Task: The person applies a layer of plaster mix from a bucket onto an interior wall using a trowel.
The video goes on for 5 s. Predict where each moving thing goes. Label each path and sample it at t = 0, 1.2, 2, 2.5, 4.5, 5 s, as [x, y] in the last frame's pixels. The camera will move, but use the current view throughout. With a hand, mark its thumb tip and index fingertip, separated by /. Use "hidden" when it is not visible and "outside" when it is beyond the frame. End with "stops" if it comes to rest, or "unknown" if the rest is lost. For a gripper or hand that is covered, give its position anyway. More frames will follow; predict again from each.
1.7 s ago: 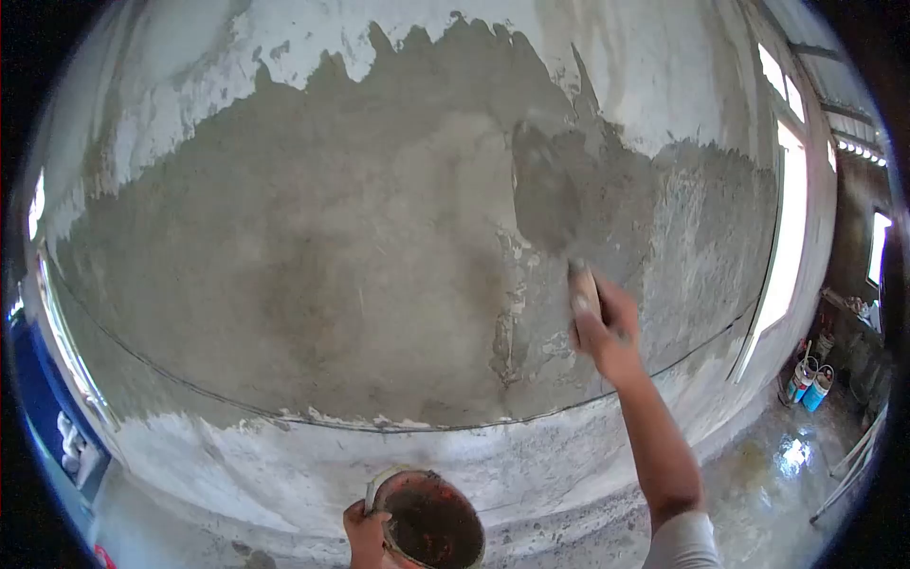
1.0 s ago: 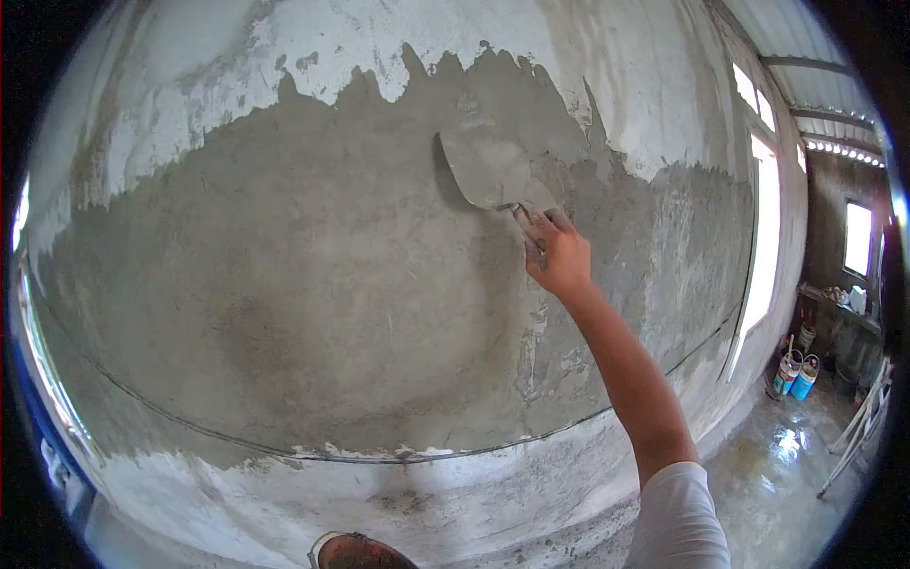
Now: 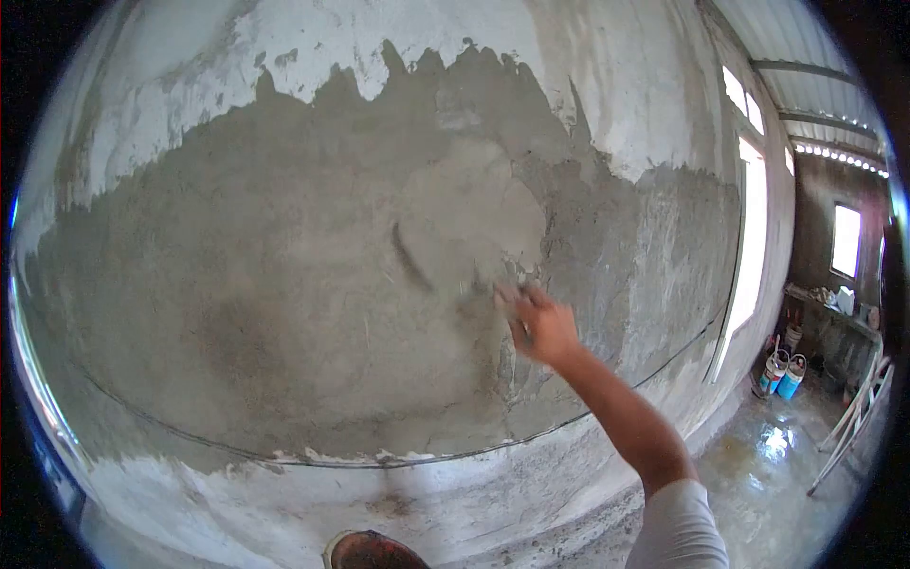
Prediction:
orange plaster bucket: [374, 553] [459, 519] [444, 535] [450, 543] hidden hidden
pointed metal trowel: [452, 265] [443, 523] [448, 523] [447, 564] hidden hidden
left hand: outside/[346, 568] [416, 518]/[413, 504] [413, 521]/[410, 508] [422, 519]/[420, 511] unknown
right hand: [524, 346]/[508, 310] [483, 550]/[472, 534] [479, 535]/[479, 534] [489, 553]/[483, 562] unknown

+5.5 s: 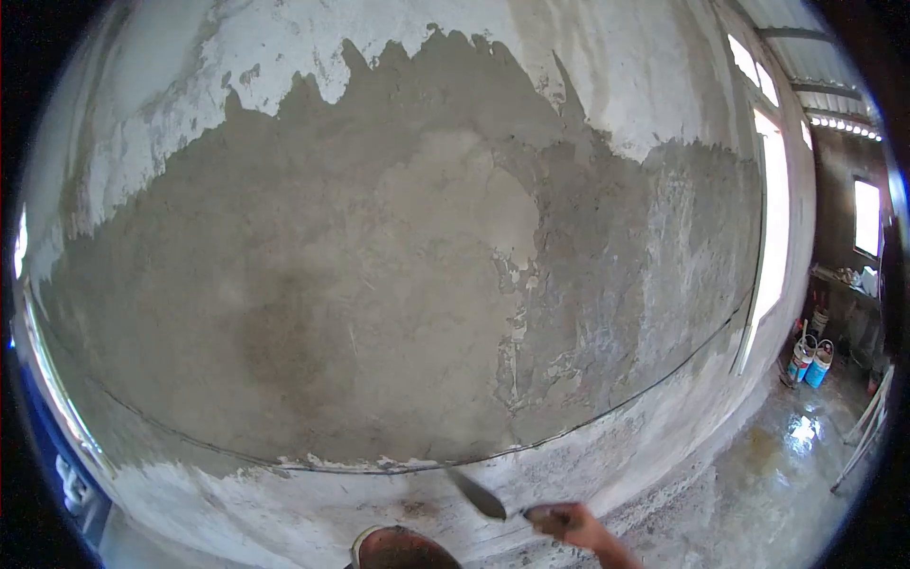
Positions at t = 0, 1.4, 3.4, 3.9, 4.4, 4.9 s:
orange plaster bucket: [404, 551] [466, 520] hidden hidden hidden [560, 528]
pointed metal trowel: [491, 504] [493, 510] hidden hidden hidden [556, 531]
left hand: outside/[377, 566] [422, 525]/[411, 506] unknown
right hand: [533, 544]/[528, 529] [549, 533]/[535, 547] unknown

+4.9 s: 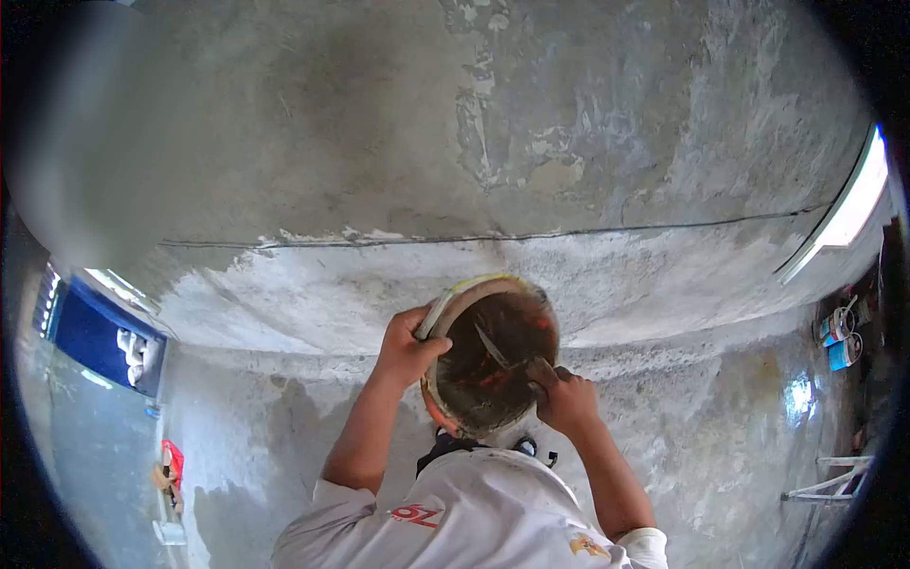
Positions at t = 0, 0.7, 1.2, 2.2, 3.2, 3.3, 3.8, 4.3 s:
orange plaster bucket: [491, 357] [480, 332] [458, 337] [487, 338] [501, 336] [493, 333] [469, 345] [458, 348]
pointed metal trowel: [502, 356] [472, 362] [444, 375] [476, 357] [480, 358] [481, 366] [478, 346] [466, 337]
left hand: [448, 341]/[448, 321] [442, 290]/[444, 266] [418, 291]/[421, 265] [460, 302]/[471, 282] [474, 291]/[485, 269] [468, 285]/[478, 264] [450, 290]/[460, 269] [439, 294]/[448, 265]
right hand: [543, 393]/[535, 367] [519, 398]/[509, 376] [483, 402]/[487, 400] [516, 403]/[522, 374] [524, 391]/[524, 372] [523, 400]/[518, 381] [513, 389]/[509, 371] [511, 382]/[505, 362]

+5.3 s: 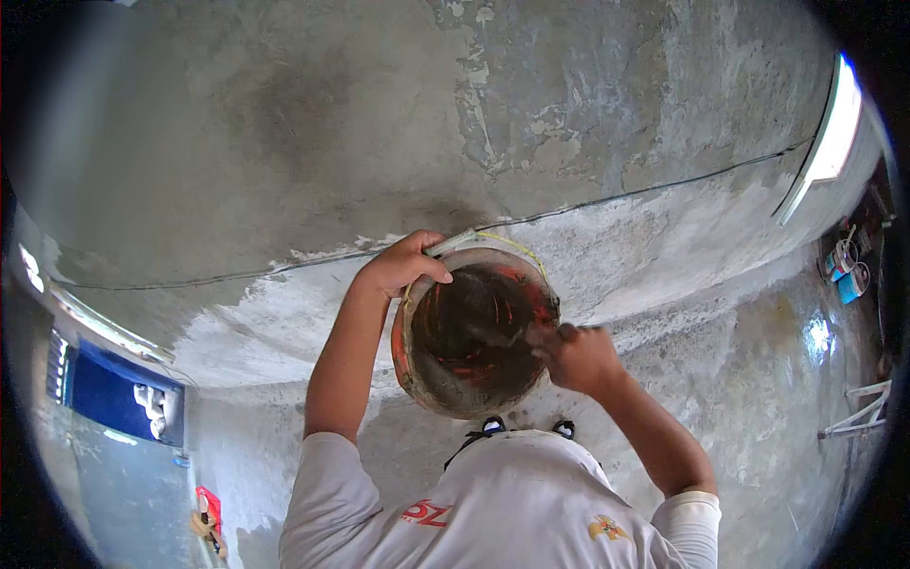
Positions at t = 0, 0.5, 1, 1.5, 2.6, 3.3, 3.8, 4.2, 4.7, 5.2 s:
orange plaster bucket: [475, 329] [476, 323] [480, 316] [488, 321] [495, 269] [497, 297] [472, 303] [468, 303] [454, 306] [442, 310]
pointed metal trowel: [500, 333] [507, 329] [498, 344] [485, 329] [596, 43] outside hidden hidden hidden hidden
left hand: [447, 280]/[451, 248] [446, 274]/[447, 245] [454, 270]/[459, 246] [485, 279]/[494, 259] [435, 252]/[429, 236] [443, 290]/[439, 276] [419, 297]/[408, 286] [416, 301]/[405, 291] [411, 308]/[404, 297] [401, 313]/[396, 302]
right hand: [546, 364]/[536, 344] [547, 353]/[540, 338] [543, 354]/[540, 344] [531, 345]/[526, 334] [697, 118]/[658, 125] outside outside unknown

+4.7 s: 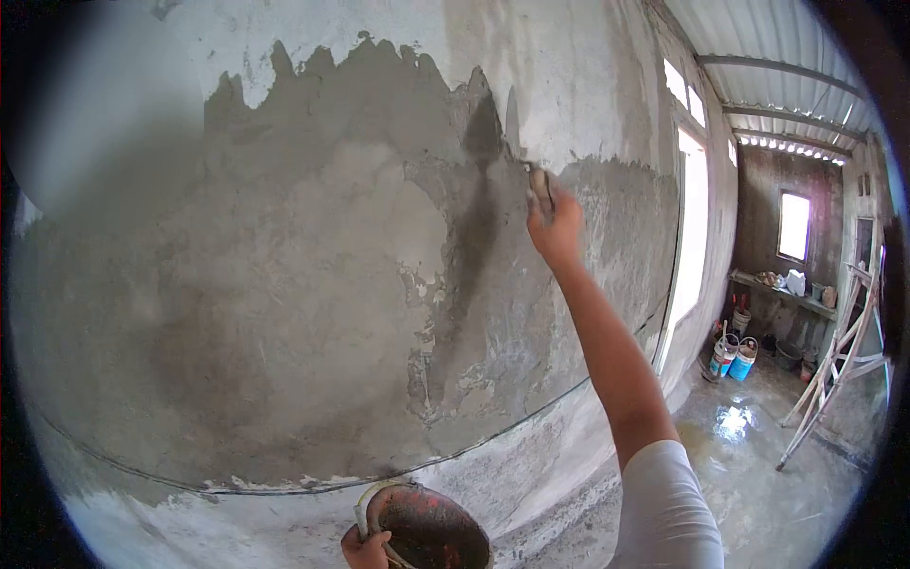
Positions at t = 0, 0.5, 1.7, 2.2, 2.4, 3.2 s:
orange plaster bucket: [424, 529] [413, 534] [431, 537] [461, 533] [494, 541] [490, 545]
pointed metal trowel: [516, 139] [438, 125] [499, 239] [517, 541] [506, 537] [484, 560]
left hand: [384, 535]/[374, 528] [375, 541]/[366, 532] [391, 546]/[382, 538] [427, 539]/[418, 530] [462, 534]/[449, 519] [465, 520]/[460, 511]
right hand: [533, 204]/[539, 175] [478, 191]/[482, 159] [541, 305]/[535, 274] [561, 543]/[555, 536] [552, 536]/[547, 530] [532, 563]/outside

